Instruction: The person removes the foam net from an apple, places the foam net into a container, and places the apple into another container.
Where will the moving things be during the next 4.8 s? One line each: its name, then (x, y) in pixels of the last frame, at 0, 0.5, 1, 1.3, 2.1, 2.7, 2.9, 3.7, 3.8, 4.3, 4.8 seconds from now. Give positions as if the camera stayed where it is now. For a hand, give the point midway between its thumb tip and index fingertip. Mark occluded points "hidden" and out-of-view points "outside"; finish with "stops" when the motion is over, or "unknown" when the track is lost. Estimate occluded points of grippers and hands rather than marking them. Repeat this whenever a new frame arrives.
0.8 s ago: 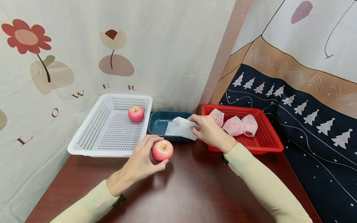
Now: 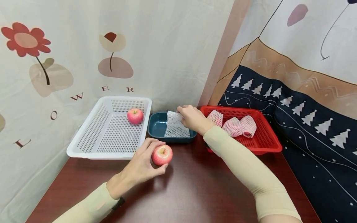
bare red apple: (162, 155) (161, 156) (161, 156) (162, 157) (161, 158) (160, 155) (161, 154) (159, 150) (159, 149) (156, 144) (152, 138)
empty white foam net: (176, 120) (172, 123) (172, 120) (173, 121) (171, 128) (172, 128) (172, 128) (175, 129) stops
left hand: (161, 155) (160, 156) (161, 157) (161, 157) (161, 158) (160, 156) (160, 154) (158, 150) (158, 149) (154, 144) (150, 138)
right hand: (174, 117) (169, 118) (169, 117) (170, 118) (168, 132) (170, 127) (170, 126) (170, 129) (170, 129) (169, 131) (168, 131)

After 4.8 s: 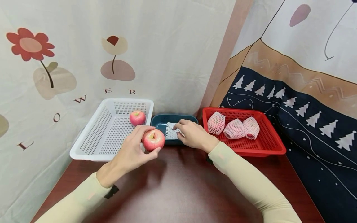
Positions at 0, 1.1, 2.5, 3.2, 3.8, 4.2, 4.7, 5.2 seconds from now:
bare red apple: (153, 140) (144, 130) (135, 122) (134, 123) (133, 124) (132, 128) (131, 130) (130, 131)
left hand: (152, 140) (142, 128) (132, 121) (130, 123) (131, 124) (132, 128) (131, 128) (132, 120)
right hand: (170, 133) (176, 132) (189, 130) (194, 129) (198, 129) (199, 128) (200, 128) (202, 127)

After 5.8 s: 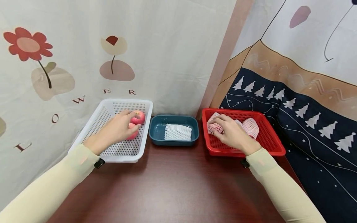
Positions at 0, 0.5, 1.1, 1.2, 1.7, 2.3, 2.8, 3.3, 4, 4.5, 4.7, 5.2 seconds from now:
left hand: (135, 120) (140, 126) (149, 132) (152, 133) (161, 136) (172, 141) (178, 143) (185, 146) (195, 146) (201, 146) (202, 146) (206, 144)
right hand: (206, 128) (210, 127) (213, 125) (213, 125) (215, 125) (214, 123) (212, 124) (210, 124) (209, 127) stops

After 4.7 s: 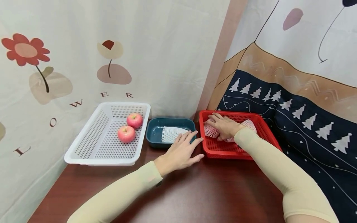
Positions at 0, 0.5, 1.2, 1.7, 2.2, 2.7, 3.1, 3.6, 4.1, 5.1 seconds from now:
right hand: (207, 132) (207, 131) (206, 132) (207, 132) (207, 129) (209, 124) (209, 123) (207, 123) (209, 122) (206, 125)

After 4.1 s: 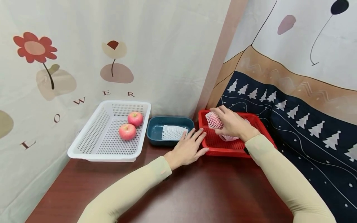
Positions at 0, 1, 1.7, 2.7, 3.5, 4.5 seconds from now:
red apple in white foam net: (215, 120) (211, 124) (205, 130) (192, 139) (181, 151) (177, 158)
left hand: (202, 142) (189, 140) (178, 142) (158, 143) (153, 147) (155, 151)
right hand: (208, 121) (205, 123) (198, 130) (184, 140) (173, 151) (170, 158)

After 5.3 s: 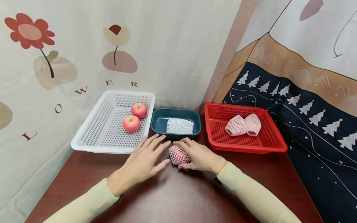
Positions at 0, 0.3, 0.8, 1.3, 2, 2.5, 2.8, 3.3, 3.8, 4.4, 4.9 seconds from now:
red apple in white foam net: (180, 155) (180, 154) (180, 155) (181, 155) (183, 150) (183, 150) (182, 152) (182, 151) (183, 147) (185, 145) (184, 143)
left hand: (164, 152) (165, 154) (167, 158) (167, 159) (165, 151) (166, 150) (168, 152) (172, 152) (175, 148) (179, 146) (177, 144)
right hand: (171, 155) (171, 155) (173, 157) (174, 155) (175, 152) (174, 152) (173, 153) (174, 152) (177, 148) (180, 146) (179, 144)

